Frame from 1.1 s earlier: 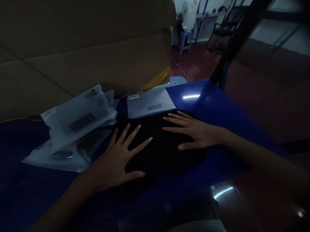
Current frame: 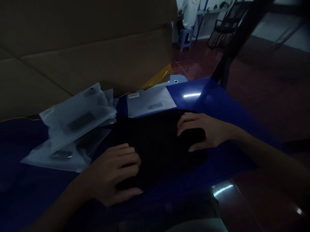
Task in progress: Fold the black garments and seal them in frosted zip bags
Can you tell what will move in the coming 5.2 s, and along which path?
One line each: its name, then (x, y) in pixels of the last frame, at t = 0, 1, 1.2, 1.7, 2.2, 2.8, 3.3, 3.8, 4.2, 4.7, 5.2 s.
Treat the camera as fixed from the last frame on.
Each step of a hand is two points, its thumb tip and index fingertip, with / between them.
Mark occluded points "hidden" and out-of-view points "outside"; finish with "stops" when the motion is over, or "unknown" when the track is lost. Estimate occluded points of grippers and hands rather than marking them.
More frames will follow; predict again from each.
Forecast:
black garment: (157, 148) (157, 143) (154, 143) (155, 134) (156, 134) (158, 132) (161, 133) (172, 135) (168, 141) (157, 141) (159, 141)
left hand: (144, 186)/(136, 177) (125, 152)/(125, 158) (114, 126)/(121, 136) (122, 133)/(129, 124) (142, 152)/(148, 132) (136, 148)/(147, 132) (138, 151)/(150, 137) (149, 159)/(156, 136) (151, 178)/(142, 127) (143, 149)/(154, 133) (147, 157)/(156, 137)
right hand: (190, 155)/(178, 138) (190, 123)/(197, 125) (187, 116)/(190, 118) (187, 113)/(180, 109) (177, 131)/(166, 117) (184, 114)/(184, 111) (187, 114)/(190, 111) (191, 109)/(179, 104) (184, 122)/(169, 106) (173, 147)/(158, 137) (175, 145)/(157, 133)

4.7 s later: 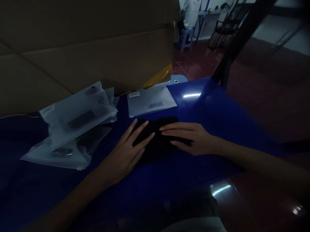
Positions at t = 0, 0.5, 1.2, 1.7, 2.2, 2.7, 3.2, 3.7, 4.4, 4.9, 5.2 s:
black garment: (157, 140) (159, 140) (162, 137) (163, 132) (166, 130) (159, 135) (165, 124) (157, 141) (157, 150) (159, 158) (154, 158)
frosted zip bag: (151, 101) (151, 101) (151, 101) (151, 101) (151, 101) (151, 101) (151, 101) (147, 110) (148, 115) (148, 117) (156, 120)
left hand: (143, 148)/(155, 132) (147, 156)/(156, 135) (151, 165)/(159, 139) (151, 165)/(159, 140) (153, 174)/(163, 145) (152, 167)/(162, 146) (142, 139)/(140, 118) (138, 136)/(141, 123) (129, 137)/(137, 132) (133, 140)/(139, 133) (139, 145)/(147, 138)
right hand: (173, 146)/(159, 135) (175, 144)/(158, 132) (173, 131)/(163, 124) (172, 125)/(175, 105) (177, 126)/(171, 114) (167, 155)/(163, 141) (181, 126)/(171, 125) (172, 147)/(165, 142) (170, 152)/(164, 152) (171, 161)/(166, 163) (168, 158)/(160, 159)

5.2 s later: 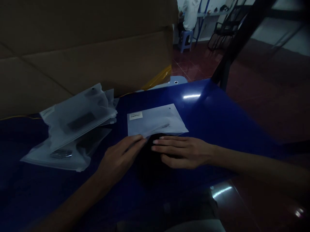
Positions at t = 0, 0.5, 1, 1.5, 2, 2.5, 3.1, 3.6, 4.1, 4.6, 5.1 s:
black garment: (154, 160) (155, 155) (160, 147) (158, 149) (159, 140) (153, 132) (157, 131) (160, 139) (160, 131) (153, 126) hidden
frosted zip bag: (156, 122) (152, 123) (157, 124) (156, 125) (156, 128) (155, 126) (159, 128) (163, 135) (161, 129) (153, 123) (152, 137)
left hand: (139, 146)/(146, 139) (140, 144)/(145, 141) (144, 148)/(149, 144) (143, 148)/(147, 146) (146, 153)/(151, 152) (142, 147)/(145, 145) (142, 153)/(150, 148) (151, 168)/(166, 161) (144, 154)/(152, 152) (135, 142)/(135, 147) (137, 165)/(141, 165)
right hand: (167, 160)/(160, 160) (174, 140)/(155, 138) (177, 133)/(165, 127) (167, 147)/(157, 143) (170, 143)/(159, 139) (164, 147)/(153, 134) (166, 157)/(160, 155) (164, 180)/(162, 175) (167, 151)/(169, 153) (187, 120)/(185, 123) (171, 156)/(156, 137)

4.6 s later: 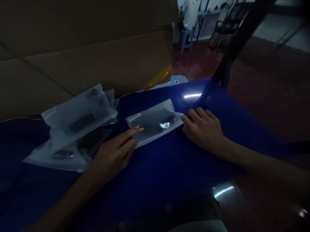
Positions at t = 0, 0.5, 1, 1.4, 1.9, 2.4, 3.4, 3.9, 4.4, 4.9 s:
frosted zip bag: (154, 123) (153, 138) (155, 138) (155, 139) (155, 139) (162, 125) (204, 91) stops
frosted zip bag: (78, 117) (78, 117) (78, 117) (78, 117) (78, 117) (78, 117) (95, 117) (138, 131) stops
left hand: (135, 143)/(135, 148) (137, 165)/(142, 165) (152, 169)/(156, 136) (152, 169)/(156, 137) (151, 169)/(156, 137) (135, 141)/(141, 130) (136, 139)/(134, 118) (154, 161)/(160, 156) (154, 155)/(158, 156) (155, 153)/(159, 155)
right hand: (187, 120)/(186, 123) (172, 156)/(156, 137) (167, 161)/(155, 131) (167, 162)/(154, 132) (165, 155)/(155, 132) (175, 127)/(164, 119) (180, 118)/(173, 101) (170, 147)/(167, 148) (164, 156)/(163, 155) (166, 156)/(172, 158)

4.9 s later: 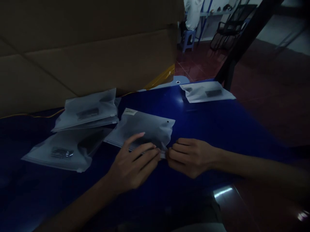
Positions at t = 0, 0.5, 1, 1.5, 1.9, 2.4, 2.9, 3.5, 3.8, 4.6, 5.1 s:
frosted zip bag: (142, 131) (157, 117) (157, 118) (158, 115) (157, 115) (153, 113) (150, 115) (159, 118) (150, 109) (149, 103) (149, 103)
black garment: hidden hidden hidden hidden hidden (159, 118) (157, 122) (159, 149) (158, 149) (161, 138) (165, 140)
left hand: (157, 154)/(161, 155) (133, 136)/(134, 137) (146, 135)/(152, 122) (151, 132)/(153, 126) (152, 131)/(150, 126) (143, 122)/(146, 118) (151, 128)/(153, 127) (150, 135)/(156, 121) (140, 124)/(145, 114) (144, 126)/(146, 106) (160, 140)/(157, 114)
right hand: (168, 157)/(173, 160) (186, 124)/(189, 127) (174, 140)/(166, 135) (166, 136)/(157, 131) (163, 137)/(157, 135) (165, 129)/(152, 121) (163, 126)/(155, 115) (172, 153)/(168, 150) (166, 153)/(163, 147) (168, 122)/(169, 127) (165, 144)/(167, 135)

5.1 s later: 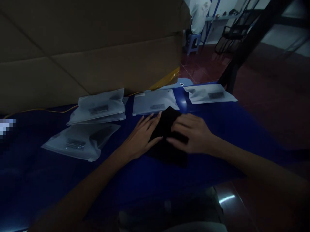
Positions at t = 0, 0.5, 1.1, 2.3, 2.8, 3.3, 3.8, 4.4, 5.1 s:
black garment: (168, 137) (168, 134) (170, 136) (160, 128) (158, 128) (158, 133) (158, 134) (165, 147) (166, 147)
left hand: (163, 137)/(162, 113) (158, 128)/(153, 104) (158, 133)/(157, 142) (141, 130)/(140, 118) (135, 124)/(138, 119) (141, 147)/(157, 149) (137, 145)/(140, 143) (153, 155)/(159, 133) unknown
right hand: (168, 140)/(170, 132) (170, 131)/(171, 135) (165, 151)/(161, 132) (198, 110)/(185, 101) (180, 116)/(180, 112) (175, 135)/(167, 125) (185, 139)/(183, 136) (185, 117)/(181, 116) (190, 142)/(181, 139)

